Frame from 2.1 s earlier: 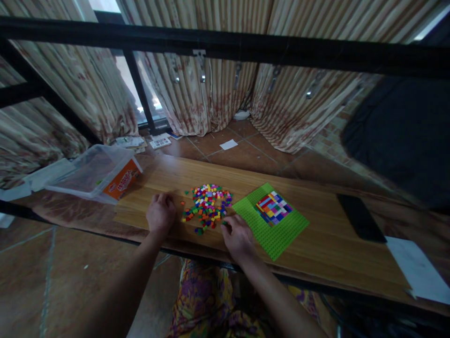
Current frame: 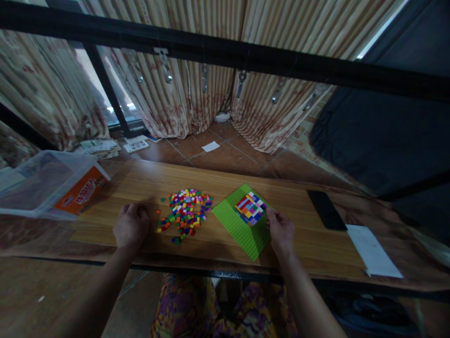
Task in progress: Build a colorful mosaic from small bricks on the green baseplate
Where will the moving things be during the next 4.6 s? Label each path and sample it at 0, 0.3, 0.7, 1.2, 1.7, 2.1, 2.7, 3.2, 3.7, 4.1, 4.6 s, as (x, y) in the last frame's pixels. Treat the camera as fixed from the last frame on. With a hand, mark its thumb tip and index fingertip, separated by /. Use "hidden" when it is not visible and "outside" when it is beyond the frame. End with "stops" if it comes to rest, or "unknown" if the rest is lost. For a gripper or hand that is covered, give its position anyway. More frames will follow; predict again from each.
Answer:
small green brick: hidden hidden hidden hidden hidden (182, 236) (264, 213) (259, 211) (259, 211) hidden hidden
right hand: (269, 208)/(266, 215) (266, 208)/(265, 217) (267, 208)/(266, 218) (210, 242)/(210, 248) (185, 239)/(179, 241) (186, 236)/(182, 240) (265, 215)/(263, 215) (262, 212)/(259, 212) (261, 213)/(258, 214) (256, 233)/(252, 228) (206, 233)/(200, 233)

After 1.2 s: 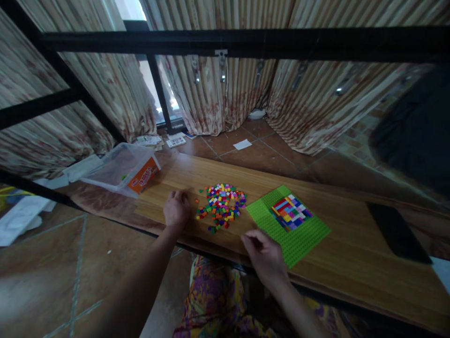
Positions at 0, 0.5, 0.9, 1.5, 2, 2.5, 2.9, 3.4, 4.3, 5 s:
small green brick: hidden hidden (219, 225) (307, 218) (301, 215) (300, 215) hidden hidden hidden hidden
small green brick: hidden hidden hidden hidden hidden hidden hidden hidden (222, 209) (301, 215)
right hand: (246, 236)/(245, 242) (220, 229)/(214, 229) (222, 226)/(218, 229) (308, 221)/(305, 220) (304, 217)/(300, 217) (303, 218)/(298, 218) (297, 237)/(291, 232) (241, 227)/(234, 226) (225, 208)/(223, 212) (304, 219)/(302, 220)

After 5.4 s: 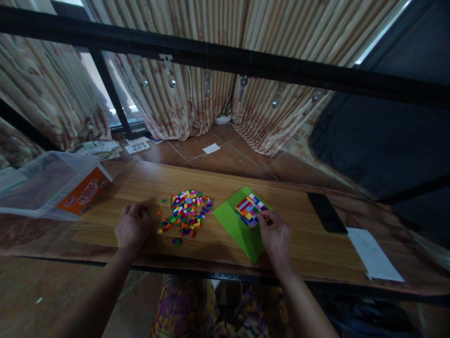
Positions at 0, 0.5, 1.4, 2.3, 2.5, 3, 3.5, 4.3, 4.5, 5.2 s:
small dark brick: hidden hidden hidden hidden hidden (205, 211) (256, 222) (263, 214) (263, 214) hidden
right hand: (260, 213)/(259, 217) (260, 213)/(256, 216) (206, 251)/(200, 252) (199, 231)/(193, 230) (211, 226)/(205, 225) (208, 212)/(204, 214) (258, 225)/(255, 224) (265, 215)/(263, 216) (264, 216)/(262, 216) (241, 231)/(235, 228)

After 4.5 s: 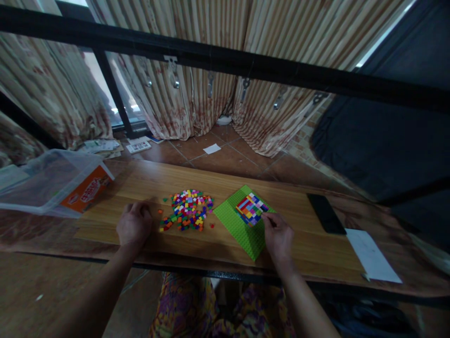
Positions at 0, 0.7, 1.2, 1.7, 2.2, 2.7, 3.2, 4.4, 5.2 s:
small pink brick: hidden hidden hidden hidden (210, 205) (204, 215) (201, 259) (256, 291) (217, 244)
left hand: (146, 209)/(147, 207) (146, 209)/(148, 208) (145, 209)/(148, 208) (145, 209)/(148, 208) (145, 210)/(148, 208) (140, 207)/(143, 206) (201, 264)/(202, 263) (245, 291)/(241, 292) (202, 252)/(203, 255)
right hand: (264, 216)/(261, 216) (241, 231)/(235, 227) (215, 210)/(210, 210) (212, 207)/(207, 208) (212, 206)/(211, 208) (209, 218)/(205, 218) (205, 262)/(200, 261) (263, 293)/(249, 281) (216, 243)/(216, 243)

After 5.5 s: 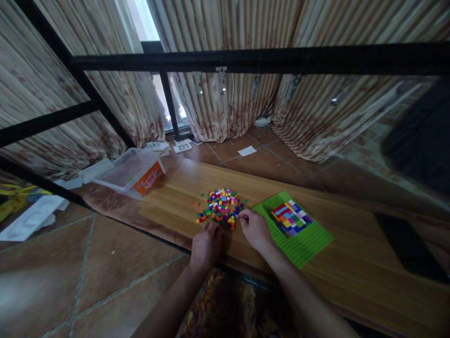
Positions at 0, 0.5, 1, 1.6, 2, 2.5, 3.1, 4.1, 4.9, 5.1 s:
small light pink brick: hidden hidden hidden hidden hidden hidden hidden (227, 198) (228, 216) (261, 242)
left hand: (219, 230)/(221, 231) (213, 228)/(217, 224) (215, 225)/(217, 220) (226, 234)/(227, 244) (220, 226)/(221, 221) (223, 225)/(224, 218) (224, 219)/(227, 221) (212, 212)/(216, 208) (218, 218)/(220, 213) (207, 219)/(207, 215)
right hand: (244, 218)/(238, 218) (225, 220)/(220, 217) (223, 219)/(220, 219) (238, 236)/(234, 238) (241, 223)/(236, 221) (235, 221)/(232, 223) (239, 218)/(235, 220) (231, 201)/(226, 203) (233, 221)/(226, 219) (266, 245)/(260, 243)

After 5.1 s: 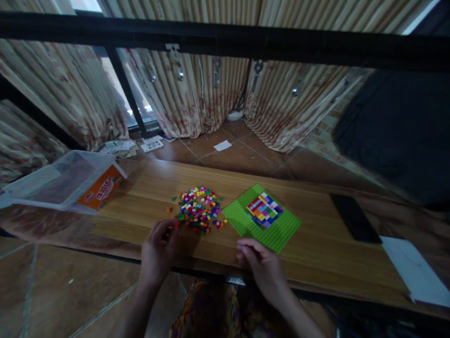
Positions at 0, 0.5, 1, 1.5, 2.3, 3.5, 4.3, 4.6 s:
small light pink brick: (238, 243) (288, 233) (277, 232) (272, 218) (270, 218) hidden hidden hidden
left hand: (179, 229)/(178, 224) (154, 212)/(154, 209) (155, 212)/(155, 209) (155, 212)/(156, 210) (155, 213)/(156, 210) (155, 215)/(158, 212) stops
right hand: (243, 246)/(237, 243) (291, 236)/(288, 233) (281, 233)/(278, 231) (274, 219)/(271, 218) (274, 222)/(267, 219) (222, 231)/(214, 229) (202, 205)/(201, 211) (205, 202)/(203, 207)

